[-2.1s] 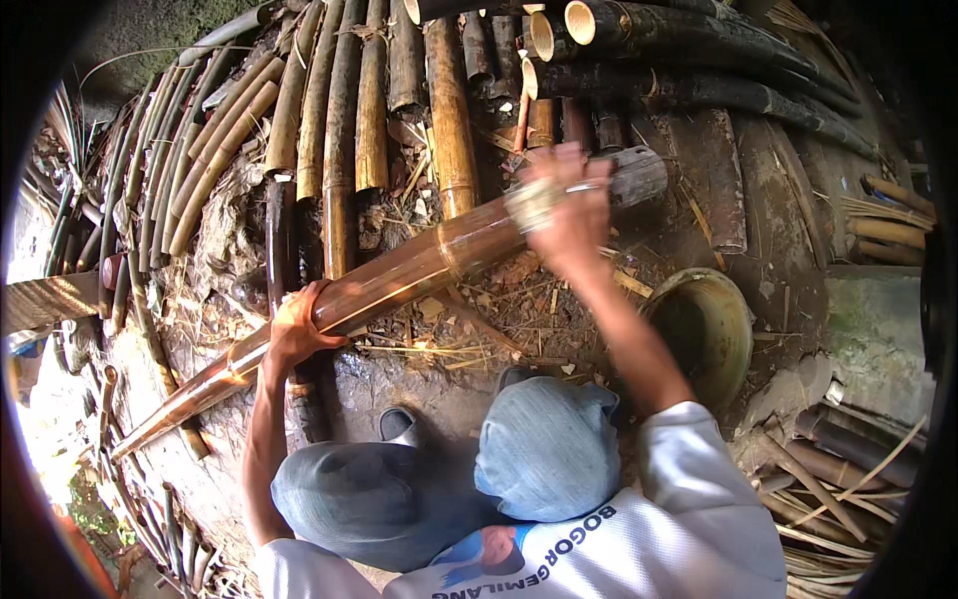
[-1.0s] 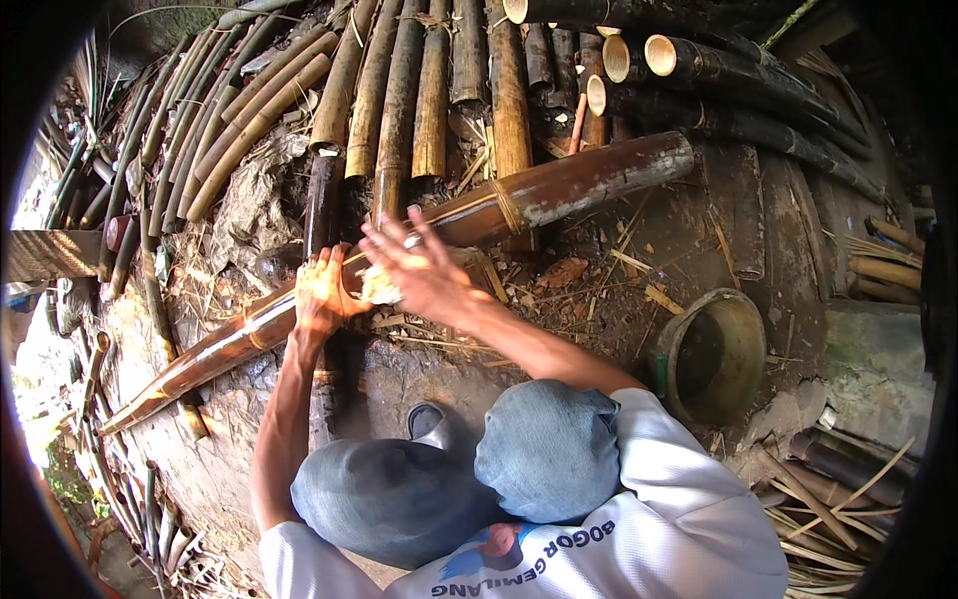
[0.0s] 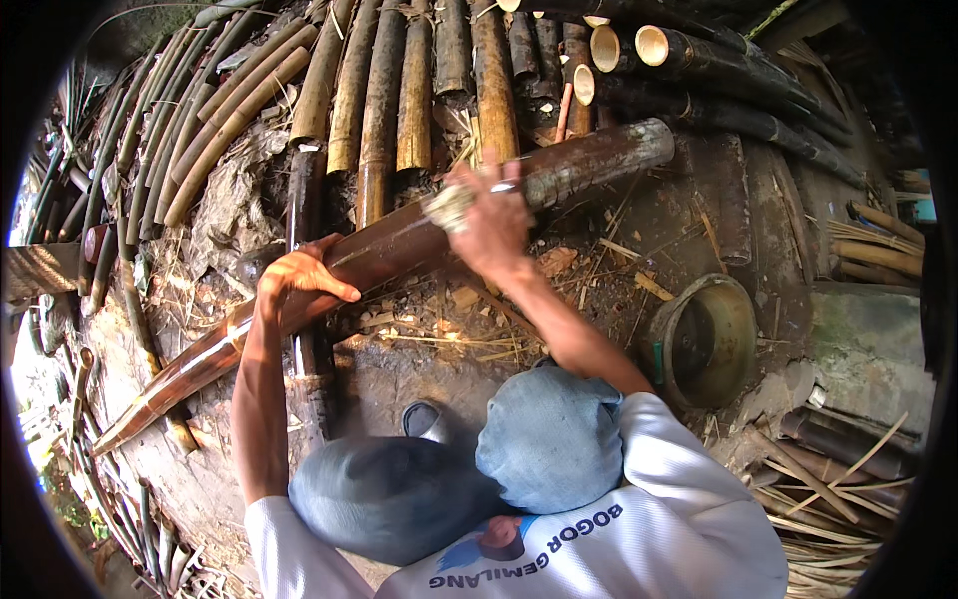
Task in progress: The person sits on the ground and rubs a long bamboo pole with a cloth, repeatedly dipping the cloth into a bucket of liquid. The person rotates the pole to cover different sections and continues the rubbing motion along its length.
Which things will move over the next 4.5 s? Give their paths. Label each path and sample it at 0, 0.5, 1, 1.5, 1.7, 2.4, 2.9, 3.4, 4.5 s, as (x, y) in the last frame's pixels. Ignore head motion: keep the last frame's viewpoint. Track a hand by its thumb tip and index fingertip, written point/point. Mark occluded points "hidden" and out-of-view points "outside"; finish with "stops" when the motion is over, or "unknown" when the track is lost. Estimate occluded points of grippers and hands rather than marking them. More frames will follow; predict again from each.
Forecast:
long glossy brown bamboo pole: (371, 256) (353, 263) (369, 258) (376, 252) (363, 267) (350, 279) (329, 297) (376, 268) (374, 258)
pale scrubbing cloth: (451, 208) (521, 154) (602, 129) (612, 141) (711, 235) (725, 266) (352, 265) (386, 224) (408, 216)
left hand: (342, 308)/(346, 294) (334, 308)/(301, 255) (337, 309)/(306, 247) (334, 306)/(307, 251) (334, 320)/(305, 264) (297, 236)/(326, 236) (291, 239)/(311, 230) (361, 308)/(332, 247) (359, 307)/(332, 244)
right hand: (465, 204)/(464, 167) (508, 160)/(516, 135) (577, 136)/(595, 121) (593, 143)/(590, 128) (712, 206)/(692, 199) (733, 239)/(708, 229) (391, 238)/(380, 209) (393, 252)/(395, 229) (424, 225)/(428, 205)

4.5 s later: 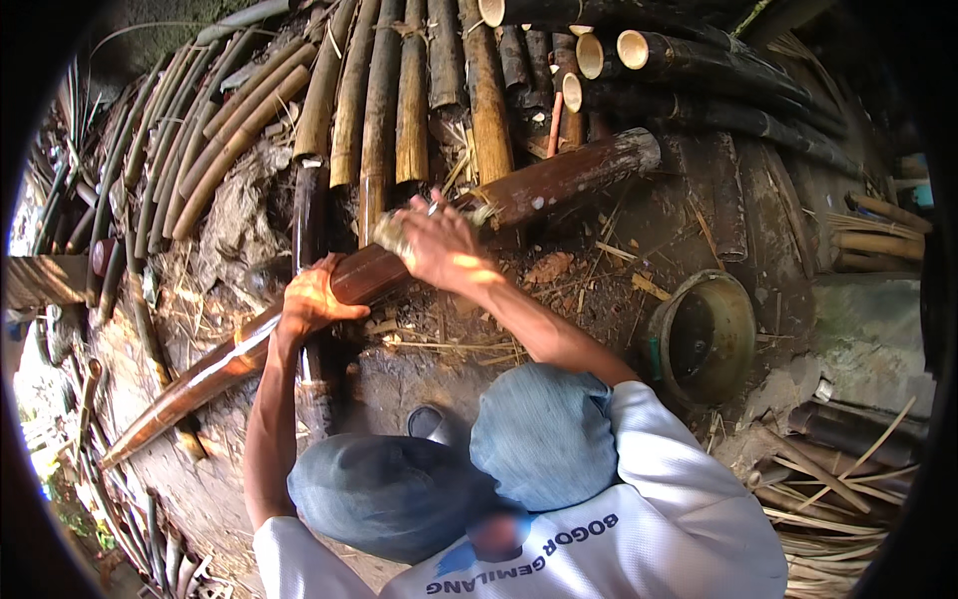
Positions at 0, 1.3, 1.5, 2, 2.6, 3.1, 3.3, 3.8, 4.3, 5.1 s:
long glossy brown bamboo pole: (365, 274) (375, 292) (369, 294) (375, 294) (380, 298) (375, 295) (379, 297) (388, 301) (378, 308) (355, 297)
pale scrubbing cloth: (395, 232) (612, 149) (503, 181) (519, 179) (490, 228) (479, 208) (618, 152) (647, 145) (630, 141) (416, 243)
left hand: (354, 321)/(325, 263) (340, 345)/(312, 294) (339, 346)/(310, 292) (344, 340)/(311, 302) (338, 362)/(308, 315) (328, 354)/(301, 316) (329, 349)/(305, 319) (328, 345)/(313, 322) (327, 348)/(310, 329) (322, 350)/(287, 304)
right hand: (410, 239)/(413, 221) (576, 169)/(584, 140) (521, 192)/(532, 155) (530, 195)/(537, 167) (499, 233)/(497, 197) (503, 210)/(500, 178) (609, 166)/(610, 139) (626, 163)/(633, 141) (609, 150)/(616, 134) (447, 234)/(436, 212)

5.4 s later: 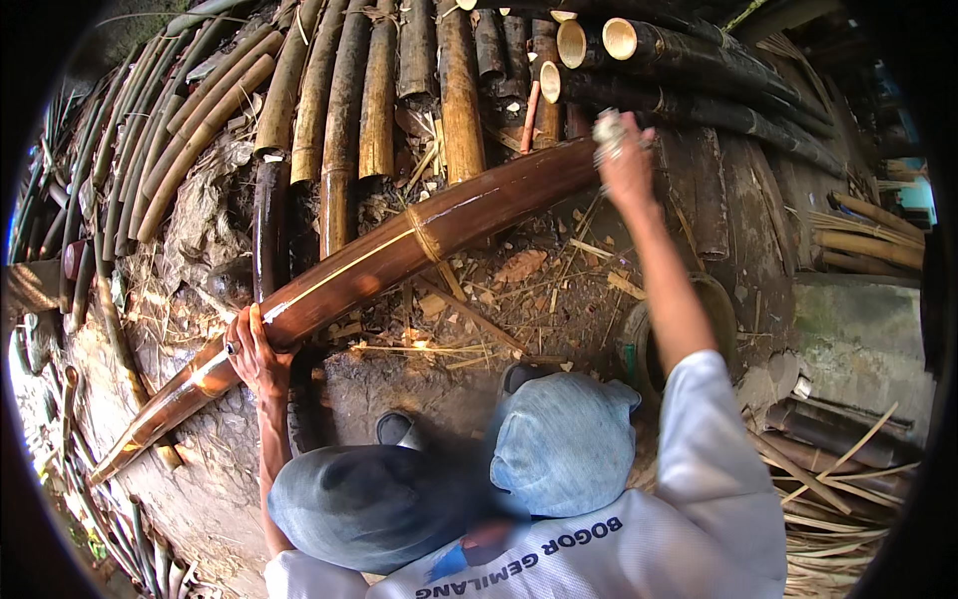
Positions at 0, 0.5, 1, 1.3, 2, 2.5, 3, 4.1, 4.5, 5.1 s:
long glossy brown bamboo pole: (335, 285) (333, 312) (330, 295) (351, 298) (351, 305) (353, 310) (364, 310) (351, 288) (354, 277) (357, 296)
pale scrubbing cloth: (609, 133) (449, 246) (401, 250) (622, 146) (499, 191) (573, 176) (597, 171) (547, 179) (628, 141) (625, 143)
left hand: (291, 341)/(253, 303) (298, 369)/(261, 330) (277, 348)/(255, 315) (290, 347)/(264, 326) (300, 348)/(268, 318) (298, 343)/(272, 329) (300, 347)/(280, 338) (298, 348)/(266, 296) (298, 343)/(267, 283) (299, 340)/(274, 316)
right hand: (591, 138)/(593, 125) (467, 233)/(471, 210) (434, 242)/(428, 204) (605, 158)/(617, 139) (508, 209)/(521, 181) (568, 192)/(573, 168) (586, 184)/(595, 171) (540, 187)/(557, 154) (608, 142)/(620, 129) (591, 154)/(607, 144)

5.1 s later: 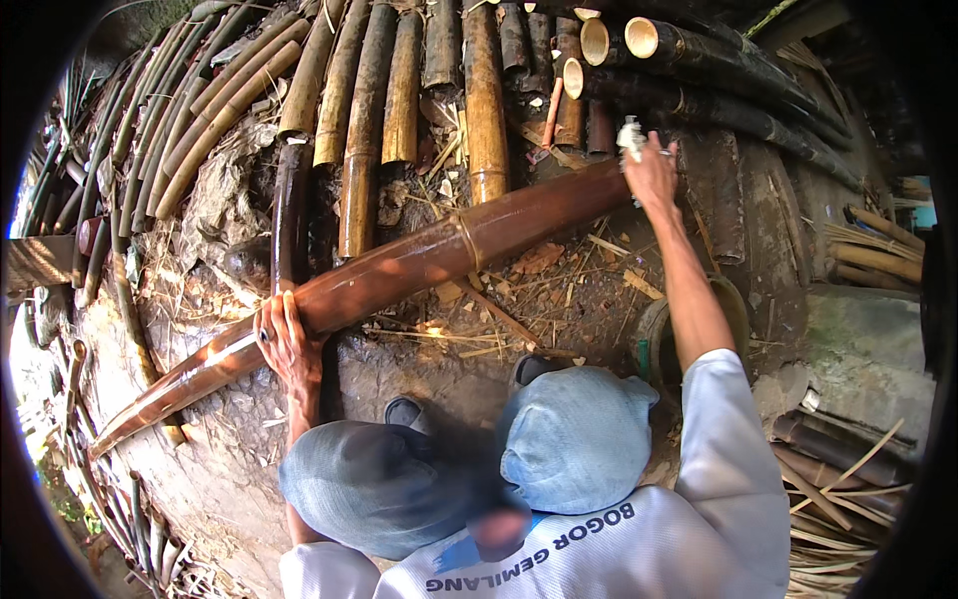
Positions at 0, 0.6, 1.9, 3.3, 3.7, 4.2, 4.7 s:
long glossy brown bamboo pole: (365, 285) (369, 290) (323, 302) (341, 295) (338, 280) (351, 219) (353, 246)
pale scrubbing cloth: (632, 139) (609, 161) (385, 266) (425, 252) (508, 171) (575, 99) (569, 169)
left hand: (306, 327)/(281, 302) (315, 354)/(291, 292) (305, 344)/(283, 282) (317, 342)/(292, 284) (309, 333)/(292, 262) (324, 274)/(289, 217) (312, 305)/(288, 247)
right hand: (598, 149)/(614, 140) (599, 176)/(605, 155) (415, 251)/(391, 217) (434, 260)/(421, 224) (479, 201)/(485, 173) (549, 109)/(564, 90) (555, 155)/(564, 123)

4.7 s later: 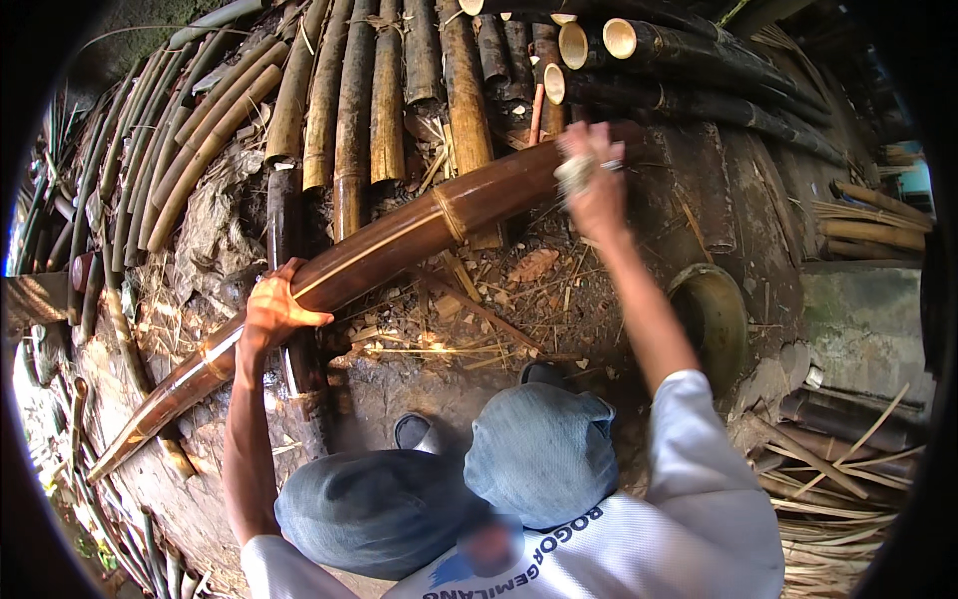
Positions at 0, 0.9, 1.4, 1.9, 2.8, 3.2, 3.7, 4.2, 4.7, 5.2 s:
long glossy brown bamboo pole: (365, 259) (340, 253) (352, 237) (381, 242) (326, 263) (375, 236) (360, 239) (397, 237) (400, 242) (413, 231)
pale scrubbing cloth: (578, 174) (687, 195) (638, 173) (558, 144) (356, 256) (690, 175) (676, 165) (658, 153) (560, 137) (617, 116)
left hand: (327, 320)/(299, 262) (330, 300)/(300, 243) (346, 285)/(307, 228) (350, 233)/(363, 204) (300, 194)/(325, 198) (343, 202)/(344, 211) (357, 213)/(359, 195) (389, 181)/(391, 192) (412, 212)/(400, 194) (428, 271)/(408, 194)
right hand: (564, 161)/(571, 128) (688, 173)/(690, 184) (672, 313)/(679, 303) (546, 143)/(564, 120) (383, 237)/(372, 210) (688, 164)/(690, 165) (664, 342)/(672, 326) (631, 156)/(627, 158) (555, 147)/(562, 127) (598, 131)/(616, 111)

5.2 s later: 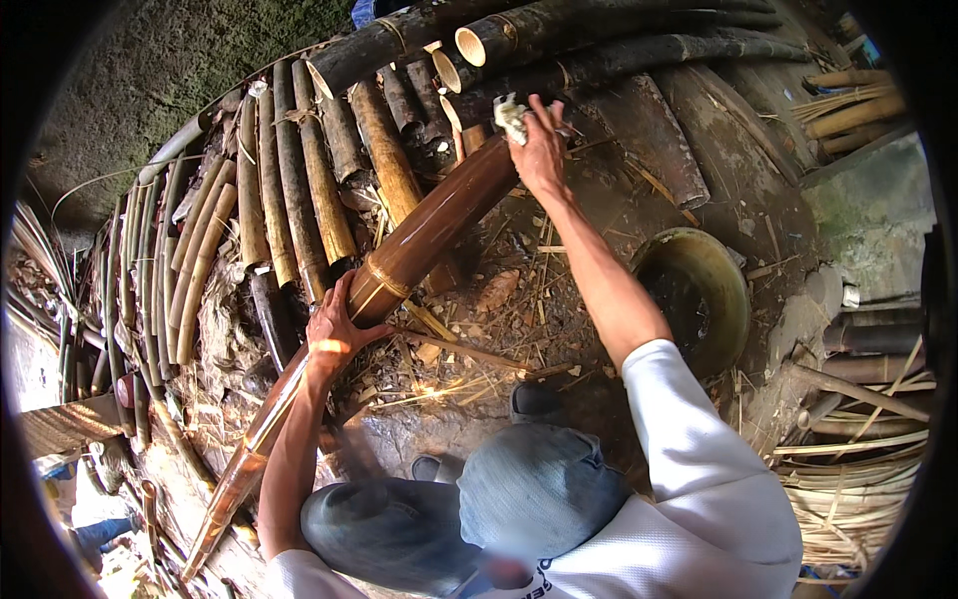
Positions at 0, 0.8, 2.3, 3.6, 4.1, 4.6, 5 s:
long glossy brown bamboo pole: (364, 302) (314, 355) (311, 437) (232, 465) (191, 462) (155, 464) (135, 539)
pale scrubbing cloth: (512, 118) (613, 141) hidden hidden hidden hidden hidden
left hand: (388, 332)/(349, 273) (387, 329)/(349, 277) (292, 471)/(287, 436) (233, 501)/(245, 486) (319, 510)/(322, 527) (353, 488)/(332, 520) (356, 489)/(333, 520)
right hand: (500, 143)/(509, 115) (617, 129)/(624, 140) (614, 127)/(613, 123) (450, 235)/(459, 229) (305, 269)/(317, 251) (205, 277)/(211, 264) (100, 462)/(77, 451)

